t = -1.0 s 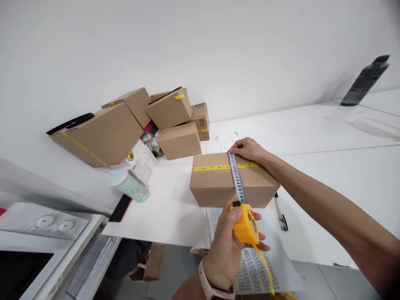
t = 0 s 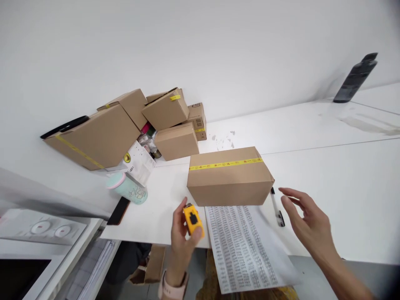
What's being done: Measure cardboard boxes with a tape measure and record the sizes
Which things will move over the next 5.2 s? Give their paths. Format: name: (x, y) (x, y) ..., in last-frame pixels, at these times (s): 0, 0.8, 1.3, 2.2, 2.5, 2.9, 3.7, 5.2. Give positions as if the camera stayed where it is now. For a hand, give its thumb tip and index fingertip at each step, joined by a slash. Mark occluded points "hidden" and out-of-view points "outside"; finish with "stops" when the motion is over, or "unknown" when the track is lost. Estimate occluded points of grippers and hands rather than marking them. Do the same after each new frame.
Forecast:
yellow tape measure: (193, 220) (191, 165) (203, 173) (206, 180) stops
cardboard box with yellow tape stripe: (229, 177) (222, 151) (218, 151) stops
black and clear pen: (277, 208) (277, 208) (277, 208) (283, 206) (277, 189) (271, 190) stops
left hand: (200, 224)/(187, 202) (193, 159)/(189, 155) (210, 177)/(200, 166) (222, 191)/(219, 178) (247, 217)/(241, 195) (247, 216)/(245, 199) stops
right hand: (282, 198)/(280, 189) (241, 144)/(246, 144) (238, 144)/(242, 142) (272, 191)/(267, 190) (256, 189)/(259, 200) (249, 191)/(253, 196) (248, 192)/(256, 198) (249, 192)/(258, 199)

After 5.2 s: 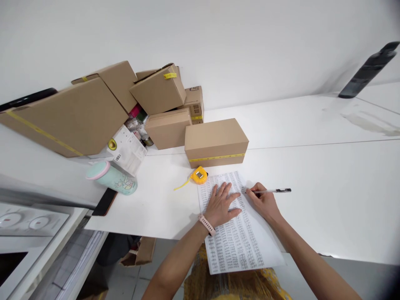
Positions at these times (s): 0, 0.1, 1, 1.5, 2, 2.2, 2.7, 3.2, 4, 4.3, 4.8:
black and clear pen: (269, 191) (271, 191) (271, 191) (271, 191) (270, 190) (270, 191) (272, 191) (272, 191) (279, 195) (270, 197) (265, 195)
right hand: (246, 188)/(253, 195) (246, 188)/(253, 195) (247, 188)/(254, 195) (247, 188)/(253, 194) (248, 189)/(254, 195) (248, 189)/(254, 194) (249, 189)/(255, 194) (249, 188)/(255, 195) (255, 186)/(256, 187) (271, 188)/(259, 181) (276, 190)/(268, 179)

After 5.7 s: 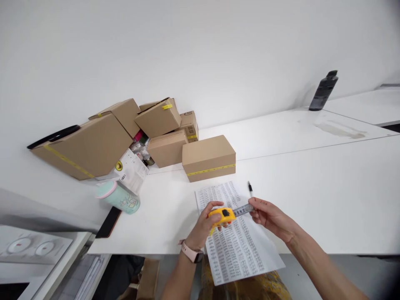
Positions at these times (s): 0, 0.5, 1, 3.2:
yellow tape measure: (223, 217) (180, 209) (177, 208) (174, 208)
black and clear pen: (252, 195) (253, 200) (269, 195) (268, 195)
left hand: (222, 215)/(223, 205) (185, 208)/(183, 201) (182, 210)/(176, 199) unknown
right hand: (248, 201)/(252, 207) (252, 207)/(250, 202) (279, 205)/(278, 199) unknown

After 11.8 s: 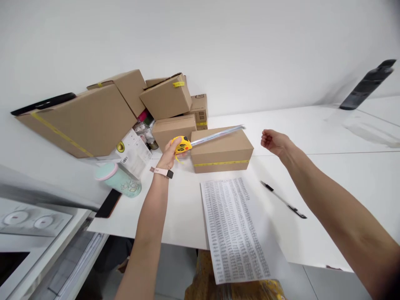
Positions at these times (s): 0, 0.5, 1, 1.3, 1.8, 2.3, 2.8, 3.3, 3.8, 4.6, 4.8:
yellow tape measure: (181, 146) (200, 140) (186, 138) (182, 142) (179, 143) (184, 153) (182, 150) (175, 151) (176, 152) (231, 199) (232, 184)
cardboard box with yellow tape stripe: (221, 150) (221, 150) (221, 150) (221, 150) (217, 148) (226, 158) stops
left hand: (182, 138)/(183, 140) (199, 131)/(202, 135) (187, 130)/(189, 132) (181, 132)/(183, 135) (179, 133)/(182, 136) (182, 144)/(186, 146) (180, 142)/(185, 144) (174, 144)/(178, 145) (175, 145)/(178, 147) (231, 191)/(237, 184) (229, 170)/(236, 169)
right hand: (263, 131)/(266, 132) (229, 132)/(227, 135) (243, 126)/(245, 125) (249, 133)/(252, 134) (238, 135)/(245, 138) (251, 145)/(261, 150) (250, 145)/(256, 151) (250, 146)/(255, 151) (249, 146)/(255, 151) (225, 131)/(224, 135) (222, 130)/(221, 134)

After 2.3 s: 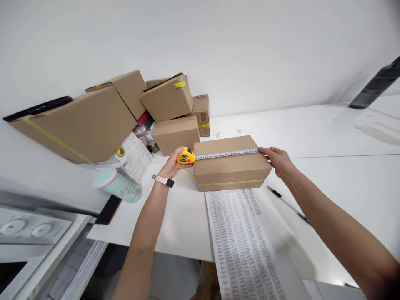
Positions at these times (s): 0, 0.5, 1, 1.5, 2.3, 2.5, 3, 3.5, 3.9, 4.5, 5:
yellow tape measure: (186, 157) (184, 153) (177, 154) (177, 156) (236, 207) (237, 190) (234, 185) (239, 195) (241, 196) (241, 198) (184, 196)
left hand: (183, 148)/(188, 150) (182, 146)/(187, 147) (175, 147)/(179, 148) (176, 150)/(179, 151) (239, 205)/(244, 194) (236, 179)/(243, 177) (231, 173)/(238, 173) (238, 182)/(242, 180) (244, 184)/(243, 182) (244, 184)/(243, 181) (185, 193)/(183, 183)
right hand: (257, 148)/(268, 154) (256, 149)/(263, 155) (256, 150)/(261, 155) (255, 150)/(261, 155) (229, 134)/(228, 138) (226, 133)/(225, 137) (223, 135)/(222, 138) (221, 139)/(225, 142) (221, 139)/(225, 141) (220, 139)/(225, 142) (282, 153)/(272, 157)

